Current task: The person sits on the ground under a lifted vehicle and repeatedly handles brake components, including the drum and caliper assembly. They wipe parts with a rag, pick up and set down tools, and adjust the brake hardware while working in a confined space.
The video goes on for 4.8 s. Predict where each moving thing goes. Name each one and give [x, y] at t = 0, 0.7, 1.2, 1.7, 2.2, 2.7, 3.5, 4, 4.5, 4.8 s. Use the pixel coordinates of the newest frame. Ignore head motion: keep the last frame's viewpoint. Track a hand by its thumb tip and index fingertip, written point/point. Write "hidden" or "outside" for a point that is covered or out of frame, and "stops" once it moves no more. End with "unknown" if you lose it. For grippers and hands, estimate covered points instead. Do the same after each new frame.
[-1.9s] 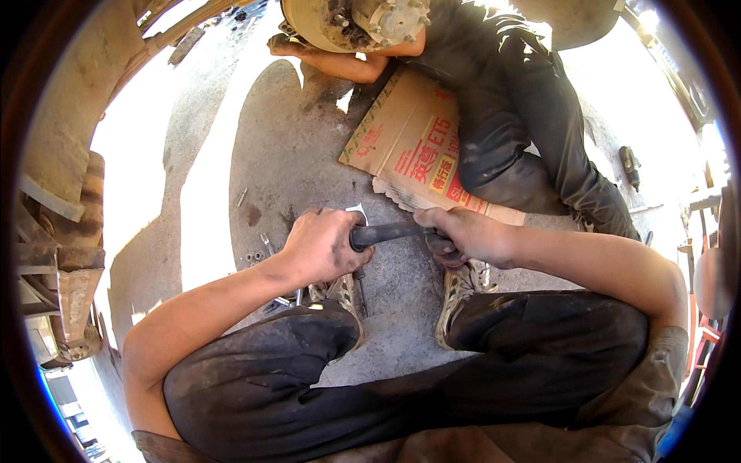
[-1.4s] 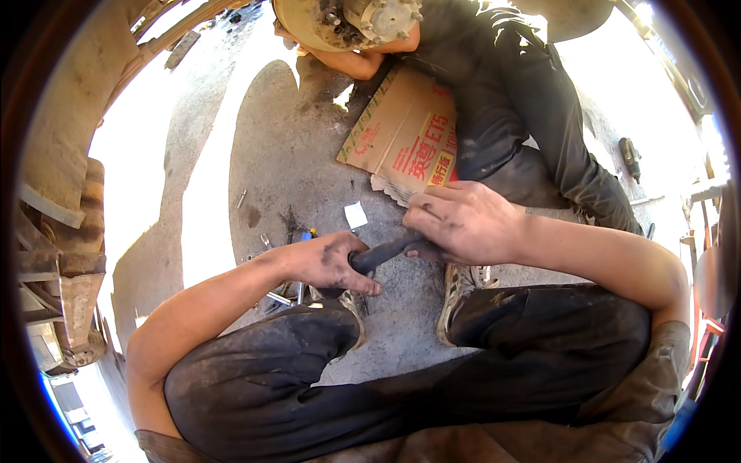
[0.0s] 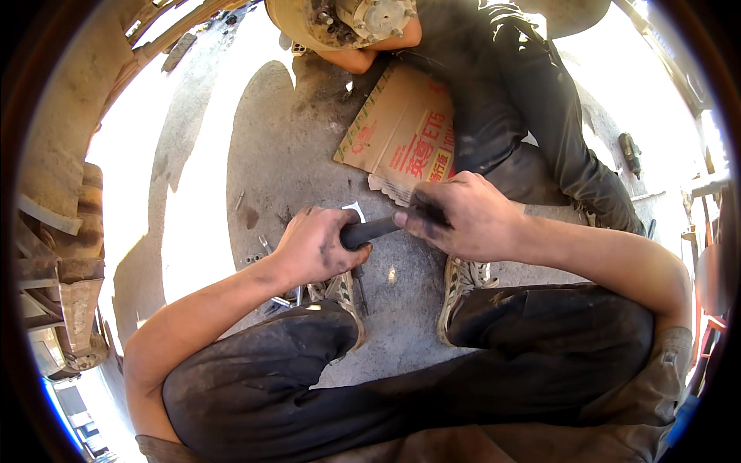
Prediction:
black hand brush: [357, 234] [358, 232] [359, 231] [365, 231] [351, 224] [350, 221] [418, 235] stops
brake drum with studded wheel hub: [344, 19] [344, 19] [344, 19] [344, 19] [344, 19] [344, 19] outside outside outside outside
left hand: [366, 252]/[346, 241] [374, 250]/[352, 240] [375, 248]/[354, 237] [379, 248]/[357, 237] [381, 234]/[361, 231] [373, 210]/[367, 212] [352, 214]/[327, 198] [316, 12]/outside outside outside
right hand: [404, 221]/[422, 205] [403, 207]/[428, 199] [410, 213]/[429, 199] [412, 211]/[432, 190] [406, 235]/[418, 206] [398, 232]/[404, 215] outside outside [373, 50]/[367, 50] [278, 78]/[259, 101]

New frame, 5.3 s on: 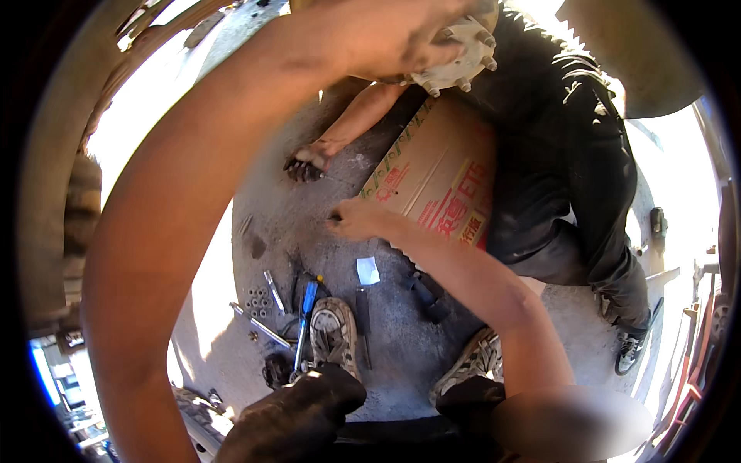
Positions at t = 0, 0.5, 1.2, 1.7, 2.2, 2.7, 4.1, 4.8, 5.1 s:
black hand brush: [427, 296] [427, 296] [373, 257] [363, 300] [377, 389] [356, 380] [441, 396] [436, 389] [441, 390]
brake drum with studded wheel hub: [428, 46] [382, 5] stops
left hand: [426, 46]/[444, 5] [393, 238]/[379, 229] [380, 239]/[371, 222] [379, 330]/[386, 234] [376, 421]/[385, 336] [308, 392]/[325, 303] [398, 424]/[418, 387] [386, 411]/[427, 405] [389, 402]/[424, 391]
right hand: [320, 231]/[331, 229] [406, 276]/[405, 253] [375, 224]/[383, 211] [625, 48]/[556, 40] [543, 373]/[520, 245] [493, 392]/[500, 335] [445, 415]/[461, 355] [441, 405]/[456, 341] [452, 407]/[465, 348]

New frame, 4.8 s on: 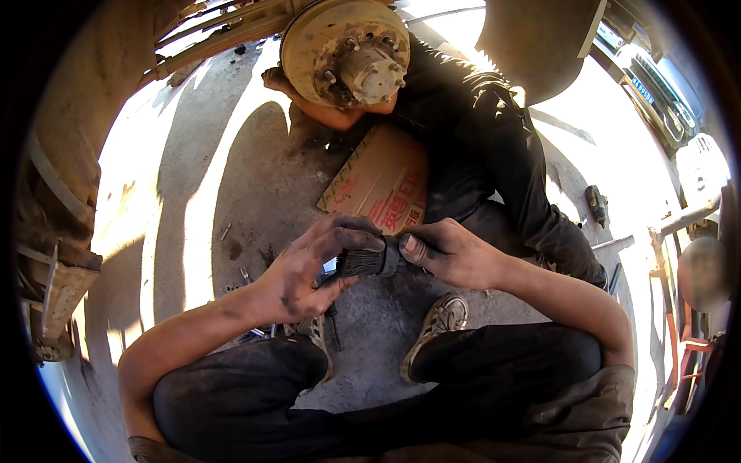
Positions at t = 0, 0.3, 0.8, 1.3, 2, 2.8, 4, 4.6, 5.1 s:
black hand brush: [388, 256] [389, 250] [388, 263] [382, 266] [380, 272] [383, 268] [382, 266] [376, 259] [385, 268]
left hand: [352, 278]/[379, 242] [354, 271]/[375, 232] [356, 280]/[375, 241] [353, 281]/[365, 244] [353, 290]/[368, 254] [353, 281]/[380, 253] [368, 285]/[376, 252] [374, 247]/[379, 250] [369, 285]/[381, 242]
right hand: [394, 267]/[400, 237] [398, 247]/[407, 237] [398, 258]/[399, 240] [387, 265]/[394, 251] [388, 279]/[396, 266] [396, 264]/[400, 263] [397, 276]/[405, 257] [413, 280]/[404, 238] [404, 272]/[403, 264]

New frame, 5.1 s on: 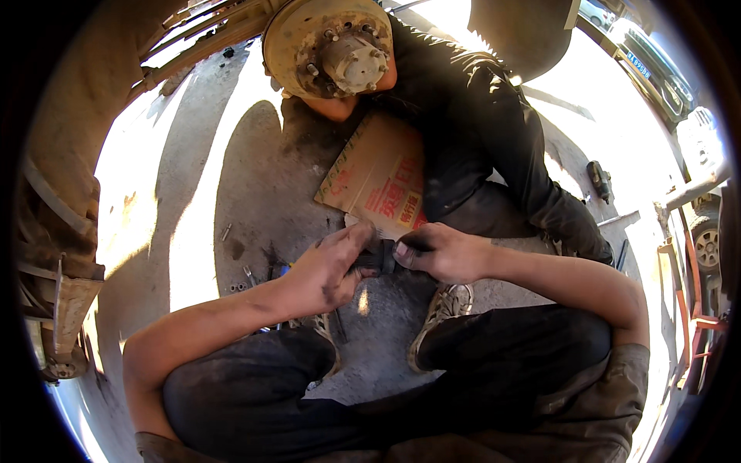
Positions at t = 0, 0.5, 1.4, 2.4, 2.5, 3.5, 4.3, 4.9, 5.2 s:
black hand brush: [386, 256] [390, 246] [384, 261] [482, 319] stops
brake drum with studded wheel hub: [330, 47] [330, 47] [330, 47] [325, 46] [329, 46] [338, 53] [342, 43] [335, 45] [350, 57]
left hand: [363, 272]/[372, 228] [375, 243]/[370, 221] [371, 255]/[376, 229] [283, 45]/[261, 41] [285, 42]/[264, 40] [309, 32]/[293, 8] [336, 17]/[336, 3] [315, 37]/[293, 16] [389, 30]/[386, 15]
right hand: [398, 257]/[397, 250] [401, 273]/[402, 226] [394, 268]/[400, 251] [515, 321]/[529, 311] [516, 318]/[530, 305] [360, 15]/[364, 3] [397, 19]/[389, 20] [386, 13]/[380, 7] [367, 88]/[355, 85]

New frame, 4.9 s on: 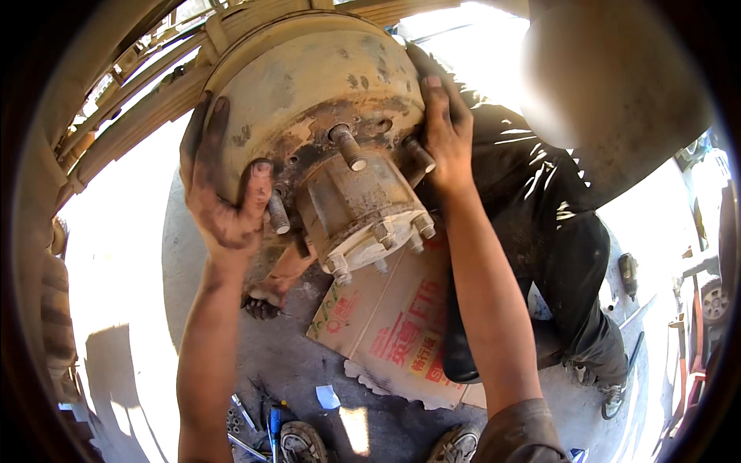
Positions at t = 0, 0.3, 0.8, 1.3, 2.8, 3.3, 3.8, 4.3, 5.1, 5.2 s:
brake drum with studded wheel hub: [324, 145] [354, 147] [332, 154] [322, 151] [337, 188] [318, 140] stops
left hand: [270, 160]/[223, 97] [432, 121]/[425, 79] [355, 82]/[352, 31] [270, 175]/[234, 112] [254, 177]/[212, 124] [287, 370]/[283, 330] [299, 428]/[306, 392] [321, 444]/[330, 423] [298, 448]/[303, 424] [301, 452]/[306, 427]
right hand: [429, 82]/[415, 59] [379, 206]/[360, 189] [272, 258]/[255, 255] [376, 259]/[366, 257] [390, 123]/[390, 62] [474, 378]/[451, 343] [497, 445]/[500, 436] [487, 457]/[494, 446] [485, 456]/[488, 452] [489, 455]/[492, 451]

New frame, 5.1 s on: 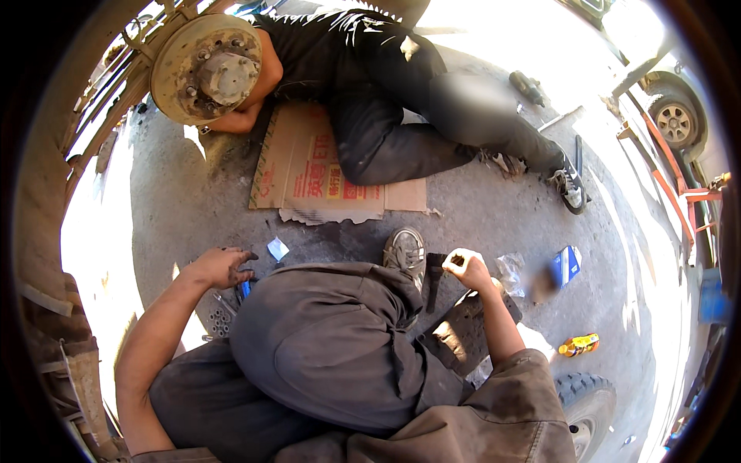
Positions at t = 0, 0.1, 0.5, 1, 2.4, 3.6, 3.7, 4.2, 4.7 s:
black hand brush: [434, 275] [434, 275] [434, 275] [434, 275] [435, 272] [447, 279] [446, 279] [449, 276] [450, 263]
left hand: [250, 277]/[252, 258] [252, 277]/[253, 258] [254, 274]/[254, 257] [258, 263]/[256, 246] [257, 282]/[257, 267] stops
right hand: [446, 265]/[449, 262] [451, 264]/[453, 261] [448, 269]/[452, 260] [457, 270]/[457, 265] [438, 265]/[442, 244] [453, 268]/[456, 255] [454, 269]/[455, 257] [464, 262]/[465, 255] [470, 257]/[468, 254]

